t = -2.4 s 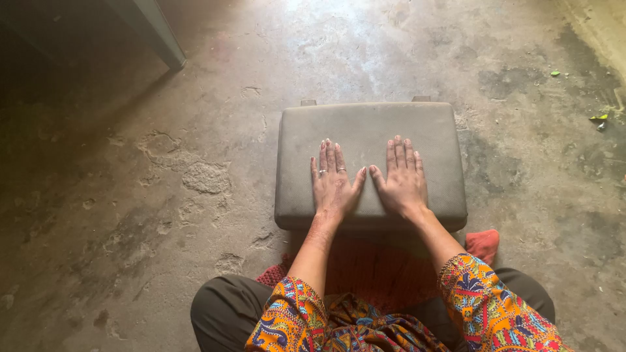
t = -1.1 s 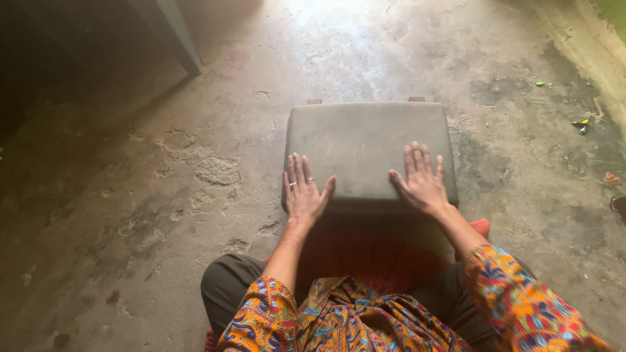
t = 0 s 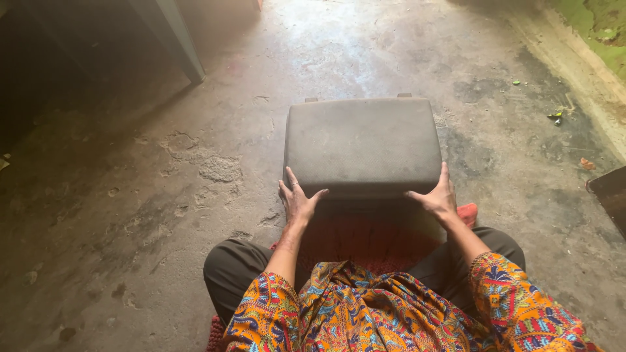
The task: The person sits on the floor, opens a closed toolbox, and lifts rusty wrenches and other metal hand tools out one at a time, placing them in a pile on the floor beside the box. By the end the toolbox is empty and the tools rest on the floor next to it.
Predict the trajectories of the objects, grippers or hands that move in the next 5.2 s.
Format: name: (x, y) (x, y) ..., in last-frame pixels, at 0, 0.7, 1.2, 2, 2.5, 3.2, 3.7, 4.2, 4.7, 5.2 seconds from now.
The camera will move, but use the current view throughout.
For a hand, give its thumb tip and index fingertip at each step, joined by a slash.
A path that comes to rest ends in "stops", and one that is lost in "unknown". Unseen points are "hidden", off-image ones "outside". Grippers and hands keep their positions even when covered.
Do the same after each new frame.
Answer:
grey hinged toolbox: (363, 149) (369, 142) (368, 119) (368, 94) (358, 85) (349, 110) (350, 118) stops
left hand: (327, 191)/(283, 167) (367, 162)/(333, 120) (369, 119)/(346, 67) (321, 97)/(287, 72) (299, 81)/(277, 57) (292, 105)/(285, 78) (310, 100)/(292, 93) (344, 144)/(325, 126) (334, 178)/(313, 167) (339, 201)/(309, 175)
right hand: (408, 194)/(449, 161) (422, 118)/(478, 98) (380, 124)/(407, 85) (393, 47)/(394, 7) (377, 21)/outside (382, 97)/(395, 80) (387, 99)/(400, 85) (372, 146)/(384, 124) (361, 195)/(363, 171) (365, 199)/(354, 180)

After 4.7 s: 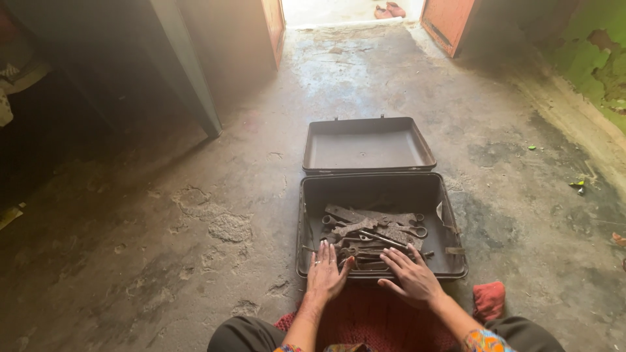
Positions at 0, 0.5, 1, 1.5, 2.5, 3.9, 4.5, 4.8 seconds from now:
flat rusty metal bar: (377, 226) (377, 226) (377, 226) (377, 226) (379, 218) (481, 231) stops
flat notched spanner: (354, 228) (354, 228) (354, 228) (354, 228) (354, 228) (354, 228) (354, 228) (336, 235)
left hand: (353, 260)/(328, 243) (358, 286)/(324, 252) (355, 287)/(315, 267) (367, 265)/(339, 245) (397, 255)/(369, 230) (417, 248)/(395, 219) (349, 258)/(333, 238) (347, 259)/(324, 242)
right hand: (383, 282)/(384, 252) (387, 285)/(375, 263) (381, 284)/(366, 259) (383, 239)/(384, 227) (424, 218)/(425, 214) (437, 225)/(453, 203) (373, 241)/(371, 225) (358, 237)/(354, 223)

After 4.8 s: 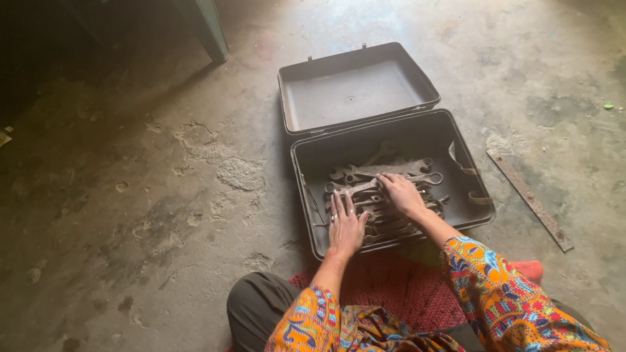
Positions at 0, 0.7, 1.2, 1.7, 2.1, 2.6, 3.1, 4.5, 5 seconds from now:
flat notched spanner: (360, 187) (392, 197) (462, 208) (453, 206) hidden hidden hidden hidden hidden
long rusty ring spanner: (384, 183) (384, 183) (384, 183) (384, 183) (384, 183) (383, 178) (417, 187) (506, 186) (489, 192)
left hand: (367, 213)/(344, 192) (376, 211)/(348, 191) (444, 236)/(422, 199) (451, 255)/(440, 210) (448, 236)/(428, 198) (441, 236)/(412, 190) (441, 235)/(415, 192) (497, 232)/(482, 192) (486, 235)/(473, 196)
right hand: (382, 190)/(380, 174) (383, 199)/(386, 189) (445, 199)/(447, 191) (438, 199)/(436, 190) (423, 194)/(419, 169) (422, 189)/(420, 175) (439, 198)/(441, 185) (516, 224)/(526, 222) (498, 227)/(508, 224)

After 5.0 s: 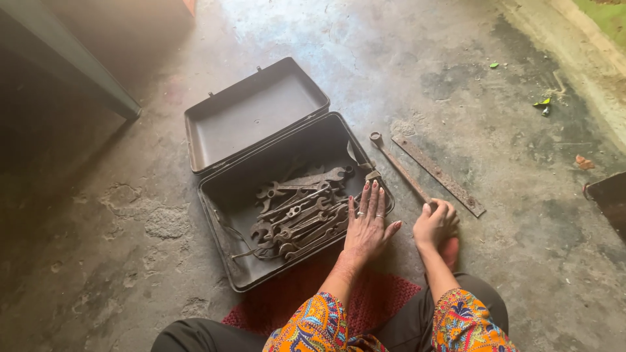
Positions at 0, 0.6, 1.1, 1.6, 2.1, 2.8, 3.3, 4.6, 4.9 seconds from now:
thin shiny metal rod: (295, 202) (295, 202) (295, 202) (287, 207) (299, 214) (421, 181) stops
rusty open-end wrench: hidden hidden hidden hidden hidden hidden hidden (312, 222) (333, 212)
left hand: (400, 223)/(379, 188) (343, 223)/(316, 198) (313, 228)/(288, 212) (311, 229)/(286, 213) (312, 232)/(289, 215) (370, 240)/(351, 211) (367, 239)/(348, 213) (304, 238)/(276, 221) (306, 238)/(279, 218)
right hand: (425, 207)/(434, 202) (359, 201)/(368, 177) (342, 206)/(331, 182) (346, 199)/(336, 189) (351, 207)/(345, 200) (441, 202)/(443, 199) (423, 193)/(434, 179) (328, 216)/(327, 211) (354, 200)/(355, 195)

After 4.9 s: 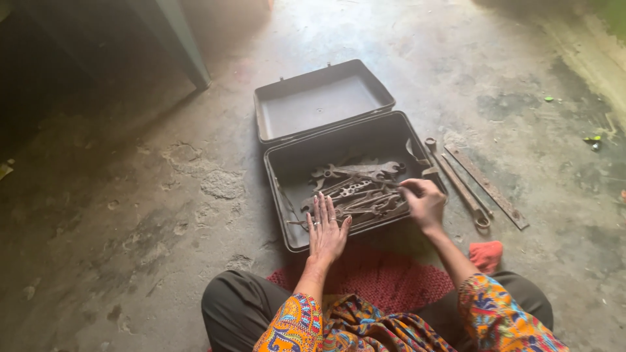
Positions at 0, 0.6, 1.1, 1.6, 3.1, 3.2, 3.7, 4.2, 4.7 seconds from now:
rusty open-end wrench: (383, 196) (460, 191) (454, 192) stops
rusty metal spanner: hidden hidden hidden (366, 205) (471, 188) (474, 190) (471, 196) stops
left hand: (350, 217)/(326, 195) (383, 224)/(370, 199) (383, 224)/(369, 199) (374, 223)/(344, 199) (382, 227)/(363, 205) (382, 226)/(364, 205) (371, 220)/(355, 204) (333, 215)/(312, 199) (332, 216)/(308, 199)
right hand: (403, 188)/(405, 184) (461, 200)/(463, 200) (434, 199)/(436, 182) (370, 211)/(365, 199) (479, 197)/(489, 197) (473, 202)/(491, 198) (422, 184)/(416, 172) (356, 192)/(349, 176) (356, 192)/(351, 186)

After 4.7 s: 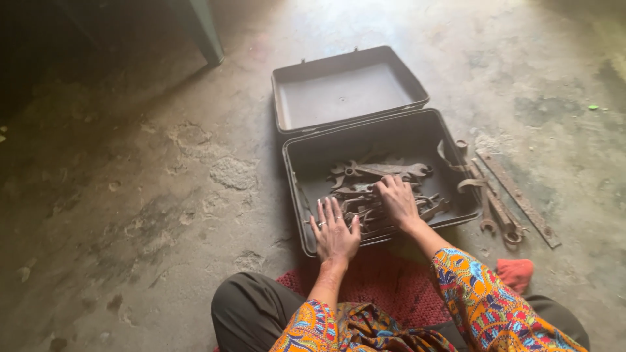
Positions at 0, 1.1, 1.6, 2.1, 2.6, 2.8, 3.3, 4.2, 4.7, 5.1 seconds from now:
short rusty wrench: (377, 189) (509, 205) (501, 205) stops
slender rusty metal tool: hidden hidden hidden (381, 204) (377, 205) (393, 195) (514, 191) (477, 225) stops
small rusty spanner: hidden hidden hidden hidden hidden hidden hidden (410, 194) (413, 200) (454, 172)
left hand: (356, 218)/(331, 197) (463, 250)/(454, 203) (422, 235)/(405, 196) (391, 231)/(353, 200) (390, 231)/(352, 200) (390, 232)/(353, 200) (444, 239)/(423, 203) (406, 229)/(384, 200) (411, 231)/(389, 201) (405, 227)/(385, 199)
right hand: (382, 194)/(377, 187) (522, 216)/(520, 217) (469, 196)/(472, 184) (398, 213)/(391, 199) (392, 208)/(392, 202) (404, 195)/(407, 190) (507, 199)/(519, 205) (420, 199)/(420, 183) (424, 202)/(419, 196) (465, 180)/(468, 179)

